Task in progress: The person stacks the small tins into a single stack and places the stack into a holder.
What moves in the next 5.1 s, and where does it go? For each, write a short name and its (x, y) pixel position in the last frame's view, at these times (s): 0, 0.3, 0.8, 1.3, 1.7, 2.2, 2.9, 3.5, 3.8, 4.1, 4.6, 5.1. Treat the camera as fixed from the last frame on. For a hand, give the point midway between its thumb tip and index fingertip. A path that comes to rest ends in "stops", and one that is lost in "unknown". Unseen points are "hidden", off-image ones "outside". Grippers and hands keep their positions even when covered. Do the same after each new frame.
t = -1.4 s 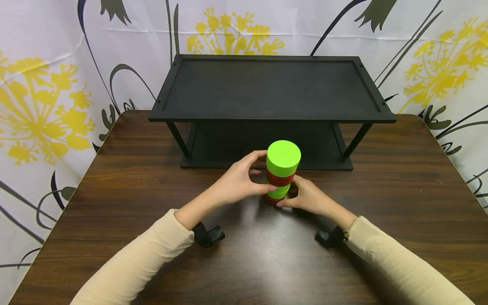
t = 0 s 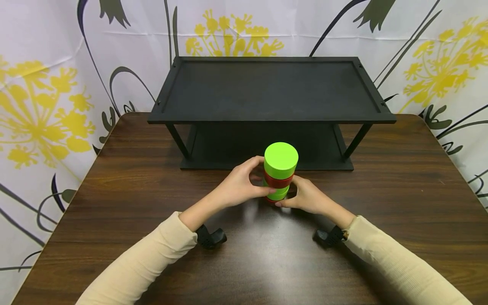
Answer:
stack of green and red tins: (278, 175) (276, 175) (270, 171) (267, 162) (266, 159) (265, 157) (265, 139) (265, 112) (267, 96) (267, 84) (266, 64) (266, 54)
left hand: (265, 177) (262, 177) (257, 174) (253, 165) (253, 161) (252, 160) (252, 144) (251, 117) (252, 102) (251, 90) (250, 67) (251, 54)
right hand: (265, 191) (263, 192) (259, 190) (257, 184) (256, 183) (256, 182) (256, 170) (256, 156) (257, 145) (256, 136) (256, 120) (256, 104)

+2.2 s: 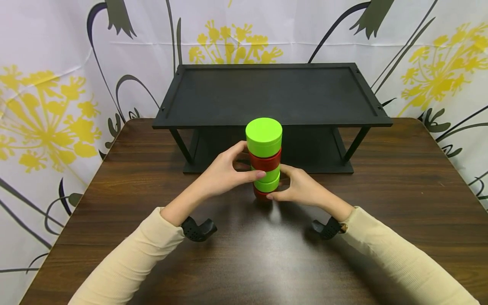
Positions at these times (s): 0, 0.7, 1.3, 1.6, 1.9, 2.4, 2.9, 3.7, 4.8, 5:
stack of green and red tins: (265, 159) (265, 141) (264, 115) (266, 100) (265, 89) (264, 71) (264, 61) (265, 55) stops
left hand: (253, 162) (252, 146) (251, 120) (251, 106) (251, 95) (250, 73) (251, 61) stops
right hand: (257, 184) (257, 172) (256, 158) (257, 147) (257, 139) (256, 123) (256, 109) (257, 99) stops

